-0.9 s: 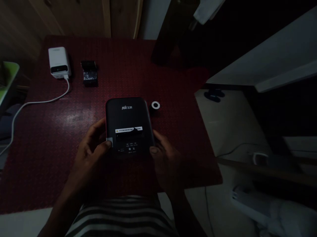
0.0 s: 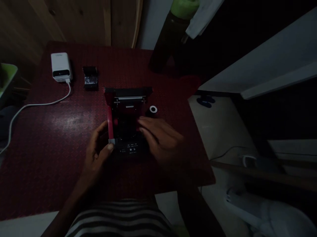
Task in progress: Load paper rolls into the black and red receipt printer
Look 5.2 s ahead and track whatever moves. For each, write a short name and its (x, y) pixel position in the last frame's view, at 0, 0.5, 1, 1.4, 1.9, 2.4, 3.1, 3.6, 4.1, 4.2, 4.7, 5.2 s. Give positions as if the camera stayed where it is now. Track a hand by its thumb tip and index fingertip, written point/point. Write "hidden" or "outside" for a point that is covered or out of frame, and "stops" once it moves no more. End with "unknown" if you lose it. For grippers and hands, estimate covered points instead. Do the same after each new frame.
black paper roll with white ends: (128, 126) (128, 123) (187, 133) (155, 139) stops
black paper roll with white ends: (153, 112) (153, 112) (153, 112) (153, 112) (153, 112) (169, 112) (129, 122) stops
right hand: (142, 127)/(132, 124) (127, 125)/(120, 125) (172, 136)/(175, 125) (152, 143)/(150, 133) (166, 128)/(164, 120) (163, 117)/(161, 109) (130, 121)/(123, 125) (135, 133)/(117, 138) (137, 133)/(127, 139) (138, 136)/(128, 139) (135, 143)/(128, 140) (144, 140)/(139, 127)

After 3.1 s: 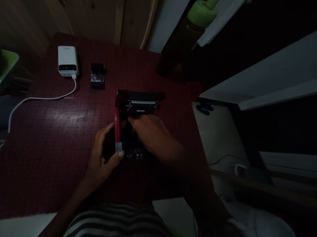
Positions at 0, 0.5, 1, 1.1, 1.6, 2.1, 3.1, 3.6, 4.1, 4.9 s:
black and red receipt printer: (137, 128) (137, 128) (141, 129) (142, 130) (138, 133) (138, 134) (139, 134) (139, 132) (136, 131) (136, 133)
black paper roll with white ends: (135, 125) (136, 126) (136, 126) (136, 126) (136, 126) (136, 126) (136, 126) (136, 126) (133, 125) (198, 114)
right hand: (137, 124)/(128, 128) (143, 138)/(124, 142) (146, 139)/(135, 144) (147, 142)/(137, 144) (143, 149)/(135, 145) (153, 147)/(150, 133) (160, 145)/(159, 134) (162, 141)/(157, 133) (131, 121)/(121, 124) (186, 116)/(193, 111)

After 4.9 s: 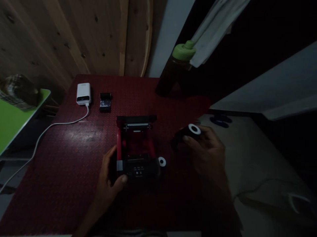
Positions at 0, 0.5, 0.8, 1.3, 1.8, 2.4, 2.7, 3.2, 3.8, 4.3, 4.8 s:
black paper roll with white ends: (161, 163) (161, 163) (161, 163) (181, 163) (136, 145) stops
black paper roll with white ends: (191, 134) (158, 134) stops
left hand: (124, 171)/(116, 148) (125, 169)/(115, 147) (123, 170)/(115, 148) (125, 172)/(117, 147) (125, 172)/(117, 147) (126, 172)/(118, 147) (121, 170)/(115, 147) (115, 122)/(122, 128) (124, 152)/(119, 135) (122, 159)/(119, 141) (121, 160)/(118, 142)
right hand: (180, 135)/(188, 130) (153, 136)/(154, 130) (170, 156)/(167, 147) (175, 161)/(167, 150) (136, 144)/(132, 147) (140, 154)/(128, 159) (134, 153)/(131, 161) (145, 164)/(137, 167) (144, 168)/(143, 160) (161, 166)/(162, 151) (156, 170)/(154, 159)

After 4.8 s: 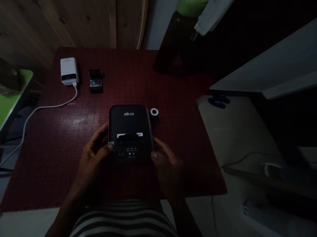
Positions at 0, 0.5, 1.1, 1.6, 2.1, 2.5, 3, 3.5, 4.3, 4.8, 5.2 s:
black paper roll with white ends: (129, 125) (129, 125) (128, 124) (130, 125) (164, 134) (159, 143) stops
black paper roll with white ends: (154, 115) (154, 115) (154, 115) (154, 115) (154, 115) (154, 115) (154, 115) (175, 130) (129, 125) stops
left hand: (113, 141)/(111, 124) (114, 140)/(109, 122) (112, 142)/(109, 125) (111, 142)/(110, 126) (112, 141)/(110, 125) (112, 141)/(109, 125) (111, 141)/(109, 125) (112, 141)/(109, 126) (112, 142)/(110, 126) (112, 142)/(110, 125) (108, 137)/(107, 122)
right hand: (150, 149)/(149, 138) (150, 149)/(148, 138) (127, 125)/(118, 122) (126, 125)/(122, 131) (159, 136)/(158, 126) (156, 145)/(153, 139) (163, 123)/(160, 114) (168, 130)/(161, 119) (131, 124)/(126, 131) (130, 123)/(124, 128) (131, 137)/(124, 145)

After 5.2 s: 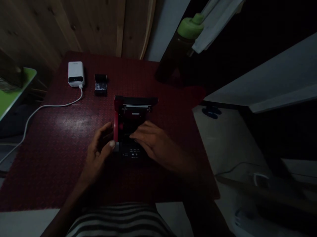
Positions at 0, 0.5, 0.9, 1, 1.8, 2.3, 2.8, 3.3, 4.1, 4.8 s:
black paper roll with white ends: (132, 126) (132, 126) (132, 126) (132, 126) (132, 126) (132, 126) (132, 128) (132, 125) (159, 115) (156, 117)
left hand: (114, 137)/(112, 123) (119, 113)/(115, 118) (121, 134)/(116, 119) (122, 133)/(117, 119) (117, 142)/(114, 124) (119, 141)/(116, 124) (118, 144)/(115, 126) (117, 144)/(114, 126) (119, 143)/(115, 125) (120, 143)/(116, 125)
right hand: (134, 138)/(127, 146) (145, 146)/(134, 144) (144, 147)/(135, 145) (144, 147)/(135, 145) (148, 155)/(155, 139) (147, 155)/(152, 139) (137, 127)/(127, 127) (132, 127)/(125, 126) (153, 118)/(156, 112) (157, 150)/(154, 141)

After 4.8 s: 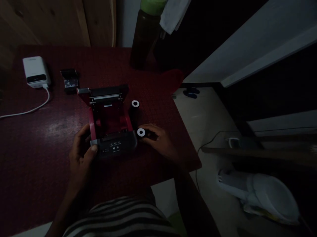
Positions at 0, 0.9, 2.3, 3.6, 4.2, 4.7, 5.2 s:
black and red receipt printer: (110, 123) (110, 124) (111, 124) (112, 128) stops
black paper roll with white ends: (141, 135) (125, 142) (111, 122) stops
left hand: (97, 141)/(92, 124) (96, 143)/(91, 125) (92, 141)/(90, 126) (94, 126)/(82, 107) (99, 129)/(92, 113) (96, 139)/(91, 125) (97, 137)/(93, 123)
right hand: (141, 139)/(137, 131) (131, 146)/(122, 140) (115, 135)/(112, 144) (122, 139)/(114, 143) (119, 140)/(113, 135) (136, 144)/(132, 130) (130, 148)/(129, 132)

